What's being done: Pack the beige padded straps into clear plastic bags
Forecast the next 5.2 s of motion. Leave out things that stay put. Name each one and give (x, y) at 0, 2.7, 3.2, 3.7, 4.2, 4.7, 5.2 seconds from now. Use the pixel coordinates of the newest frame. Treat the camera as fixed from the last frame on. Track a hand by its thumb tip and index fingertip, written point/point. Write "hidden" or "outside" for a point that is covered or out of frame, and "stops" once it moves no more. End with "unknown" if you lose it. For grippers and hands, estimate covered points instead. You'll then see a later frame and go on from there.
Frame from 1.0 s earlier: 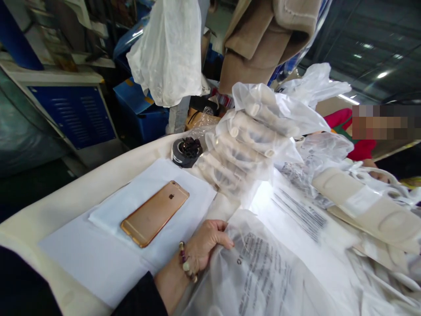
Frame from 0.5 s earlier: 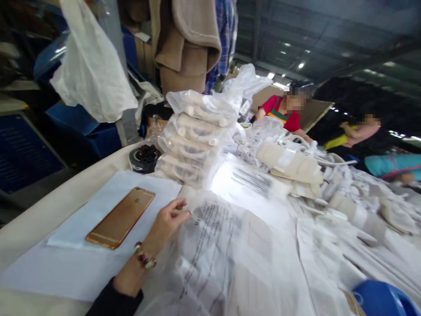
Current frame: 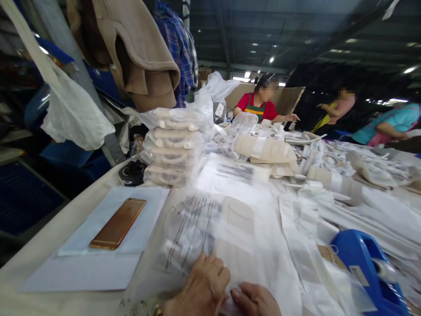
clear plastic bag with beige padded straps: (214, 241) (215, 238) (223, 245) (218, 237) (218, 240) (222, 241) (218, 239)
left hand: (226, 295)/(224, 288) (217, 274)/(215, 280) (217, 278)/(217, 279) (221, 276)/(219, 275) (220, 272)/(218, 274) (155, 286)/(160, 283) (156, 278)/(161, 262)

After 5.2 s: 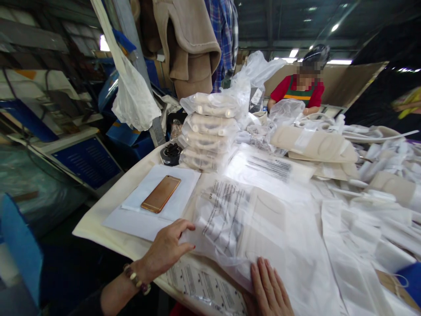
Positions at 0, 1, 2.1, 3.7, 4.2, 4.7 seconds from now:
clear plastic bag with beige padded straps: (247, 226) (245, 227) (244, 228) hidden (245, 229) (234, 220)
left hand: (190, 243)/(194, 232) (178, 255)/(176, 259) (189, 226)/(186, 228) unknown
right hand: (250, 289)/(250, 267) (254, 292)/(252, 269) (259, 294)/(253, 268) outside unknown

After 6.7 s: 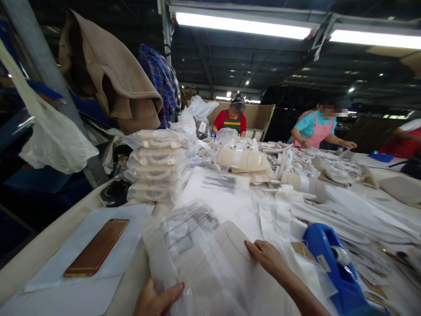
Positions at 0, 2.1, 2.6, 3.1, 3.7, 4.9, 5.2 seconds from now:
clear plastic bag with beige padded straps: (207, 262) hidden (200, 252) (199, 245) stops

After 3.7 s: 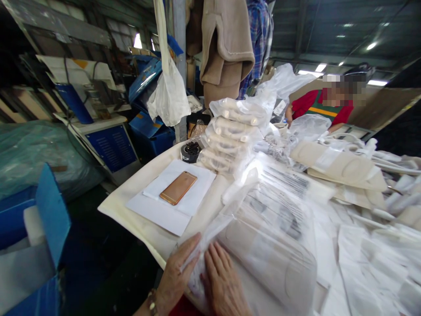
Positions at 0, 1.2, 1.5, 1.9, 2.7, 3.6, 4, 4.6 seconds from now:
left hand: (195, 256)/(200, 239) (213, 301)/(215, 286) (201, 254)/(211, 252) (204, 254)/(216, 252) (214, 260)/(224, 261) (225, 233)/(219, 240) (222, 229)/(214, 235) (227, 219)/(226, 209)
right hand: (208, 276)/(207, 254) (213, 273)/(215, 248) (215, 284)/(218, 257) outside/(210, 274) outside/(280, 308) (315, 314)/outside (305, 300)/(299, 312) (304, 293)/outside

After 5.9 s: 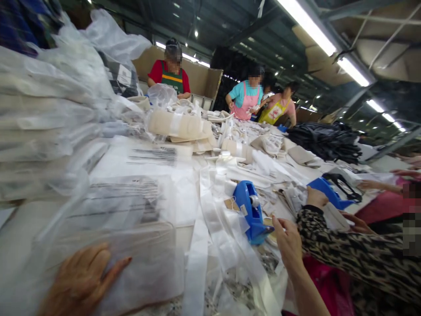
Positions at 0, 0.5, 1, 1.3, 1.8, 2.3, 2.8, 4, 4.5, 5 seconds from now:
clear plastic bag with beige padded straps: (115, 241) (115, 242) (114, 243) (109, 248) (112, 244) (116, 246) (112, 247) hidden hidden (112, 249)
strip of clear tape: hidden hidden (269, 243) (266, 254) (132, 265) (137, 261) hidden hidden hidden hidden
right hand: (273, 217)/(271, 223) (275, 222)/(272, 227) (268, 241)/(265, 246) (267, 257)/(268, 259) (139, 259)/(146, 265) (152, 242)/(163, 226) (119, 312)/(121, 275) (269, 221)/(267, 224) (269, 249)/(269, 252) unknown

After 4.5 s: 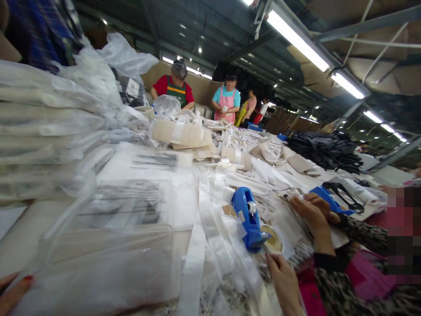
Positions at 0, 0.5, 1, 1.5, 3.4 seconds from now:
clear plastic bag with beige padded straps: hidden (112, 247) (106, 245) (102, 245) (116, 277)

